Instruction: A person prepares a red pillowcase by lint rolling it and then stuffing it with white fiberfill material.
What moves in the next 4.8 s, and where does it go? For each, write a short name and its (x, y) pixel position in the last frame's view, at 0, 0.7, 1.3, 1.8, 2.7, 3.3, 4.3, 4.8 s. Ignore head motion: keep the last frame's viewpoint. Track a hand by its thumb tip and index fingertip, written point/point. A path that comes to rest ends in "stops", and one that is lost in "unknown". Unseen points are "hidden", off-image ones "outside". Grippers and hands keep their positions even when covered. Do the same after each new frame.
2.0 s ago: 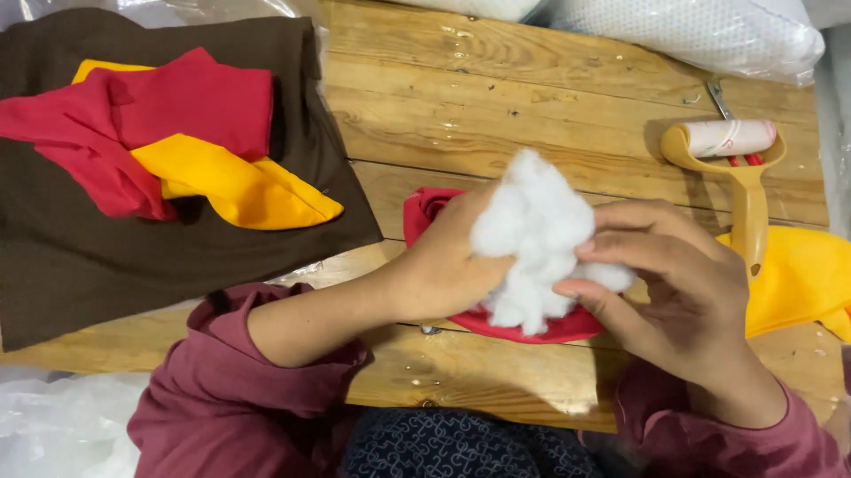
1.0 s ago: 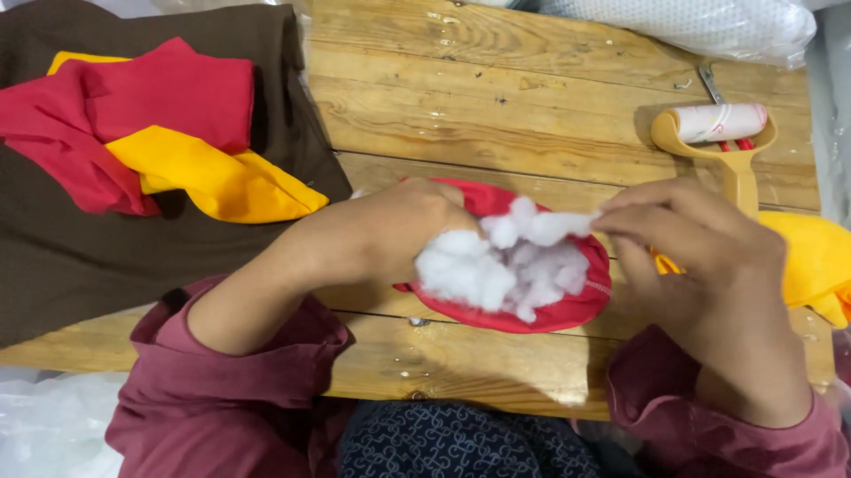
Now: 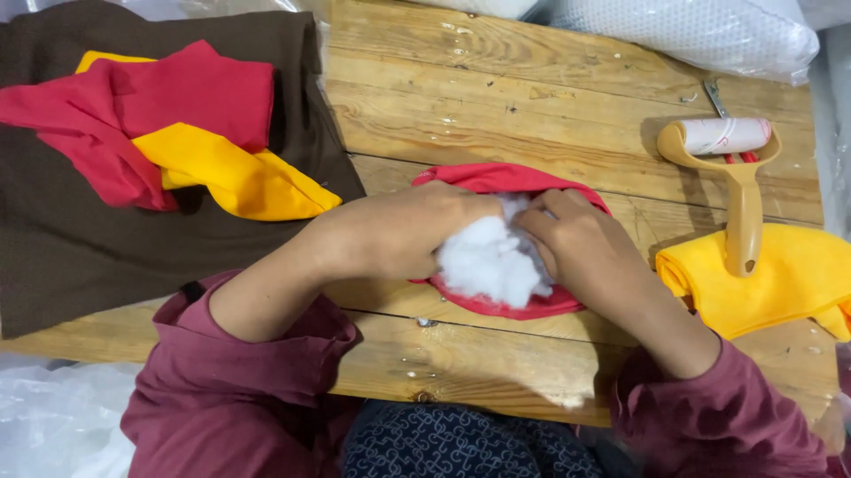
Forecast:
red pillowcase: (509, 243) (493, 269) stops
white fiberfill stuffing: (492, 259) (530, 236) (500, 191) (531, 225) (517, 209) (487, 210) (498, 214) (523, 226)
left hand: (463, 256)/(485, 244) (522, 243)/(557, 200) (483, 173)/(492, 124) (533, 231)/(541, 177) (524, 186)/(527, 149) (445, 94)/(447, 114) (502, 141)/(512, 143) (543, 203)/(545, 189)
right hand: (537, 244)/(522, 227) (580, 230)/(562, 216) (590, 225)/(613, 180) (539, 288)/(533, 234) (526, 249)/(533, 213) (606, 261)/(588, 258) (544, 254)/(552, 214) (598, 197)/(580, 212)

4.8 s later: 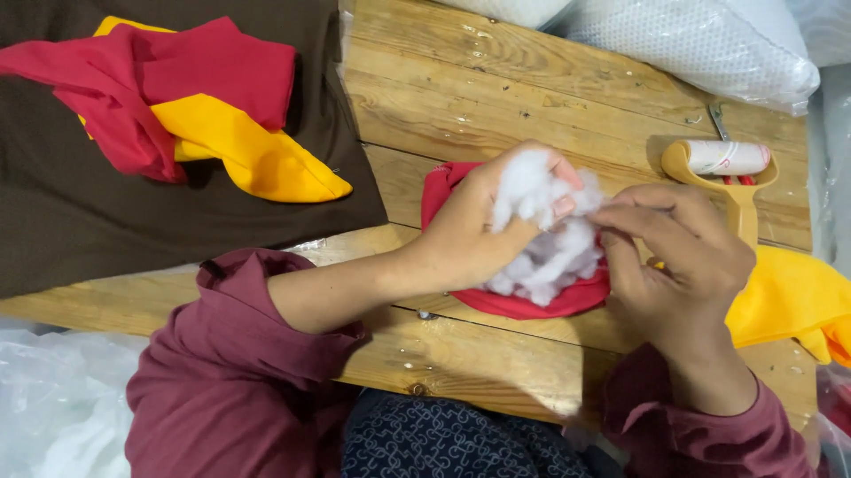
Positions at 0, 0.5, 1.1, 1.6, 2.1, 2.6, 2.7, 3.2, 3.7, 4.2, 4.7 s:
white fiberfill stuffing: (543, 223) (510, 207) (546, 239) (548, 237) (551, 234) (560, 250) (558, 244) (531, 254) (537, 250) (506, 267) (513, 251)
left hand: (566, 201)/(570, 187) (519, 200)/(536, 130) (547, 228)/(592, 187) (552, 232)/(581, 132) (531, 220)/(574, 136) (526, 231)/(593, 143) (508, 216)/(578, 147) (515, 267)/(526, 223) (485, 265)/(497, 222) (480, 235)/(483, 245) (492, 178)/(466, 176)
right hand: (616, 201)/(598, 213) (520, 268)/(518, 261) (596, 223)/(576, 214) (579, 235)/(591, 235) (596, 244)/(602, 213) (661, 227)/(634, 234) (702, 228)/(689, 224) (559, 268)/(537, 224) (601, 243)/(592, 198) (519, 246)/(509, 222) (670, 209)/(659, 203)

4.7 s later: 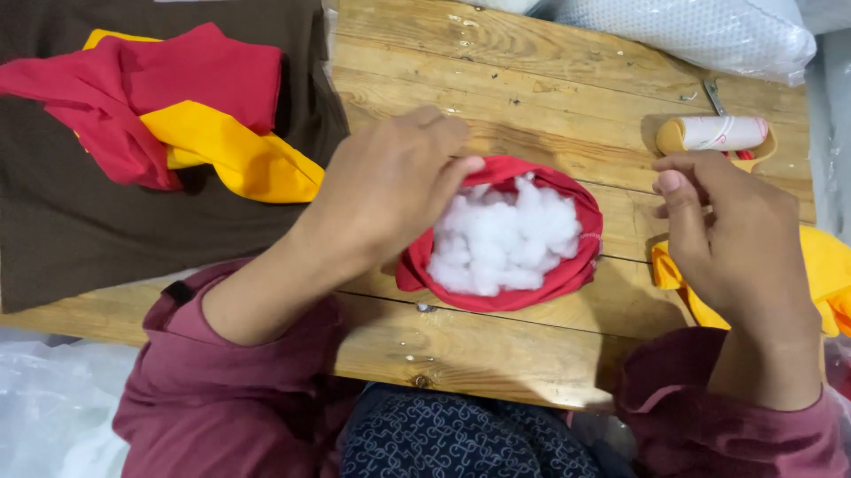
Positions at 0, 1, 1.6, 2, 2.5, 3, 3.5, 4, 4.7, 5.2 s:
red pillowcase: (503, 235) (508, 231) (518, 261) (516, 269) (504, 243) (495, 214) (528, 206) (536, 217) (550, 220) (569, 205)
white fiberfill stuffing: (503, 239) (515, 252) (528, 286) (533, 295) (511, 263) (511, 234) (544, 231) (579, 238) (583, 219) (579, 218)
left hand: (477, 166)/(451, 166) (452, 158)/(452, 170) (485, 205)/(498, 166) (501, 205)/(516, 194) (456, 235)/(470, 176) (468, 193)/(457, 154) (446, 189)/(449, 136) (467, 231)/(493, 153) (441, 218)/(495, 197) (460, 206)/(511, 184)
right hand: (661, 188)/(649, 182) (612, 204)/(576, 209) (575, 245)/(550, 223) (565, 253)/(564, 223) (632, 221)/(609, 223) (574, 267)/(588, 236) (644, 287)/(655, 261) (589, 243)/(589, 236) (610, 250)/(621, 208) (624, 240)/(615, 210)

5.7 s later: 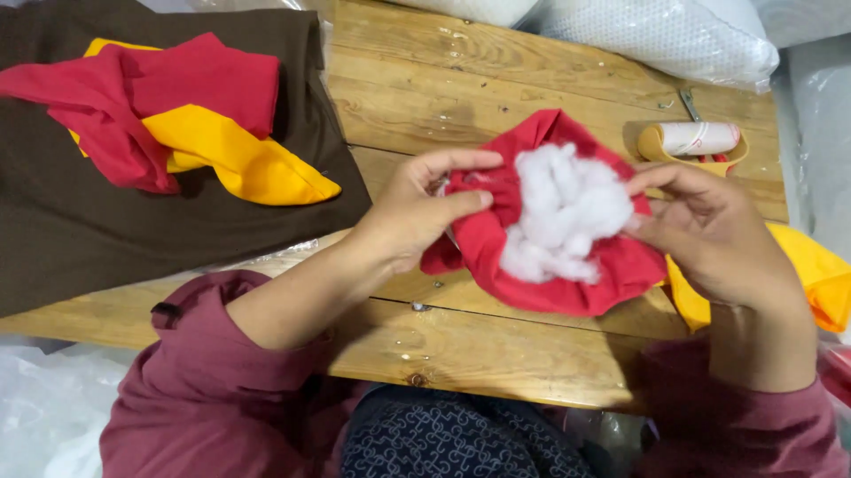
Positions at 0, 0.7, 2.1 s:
red pillowcase: (552, 212) (543, 212) (520, 217)
white fiberfill stuffing: (564, 212) (534, 236) (506, 214)
left hand: (494, 205)/(502, 165) (486, 213)/(517, 156) (436, 214)/(482, 158)
right hand: (613, 232)/(606, 190) (570, 256)/(533, 226) (591, 237)/(579, 223)

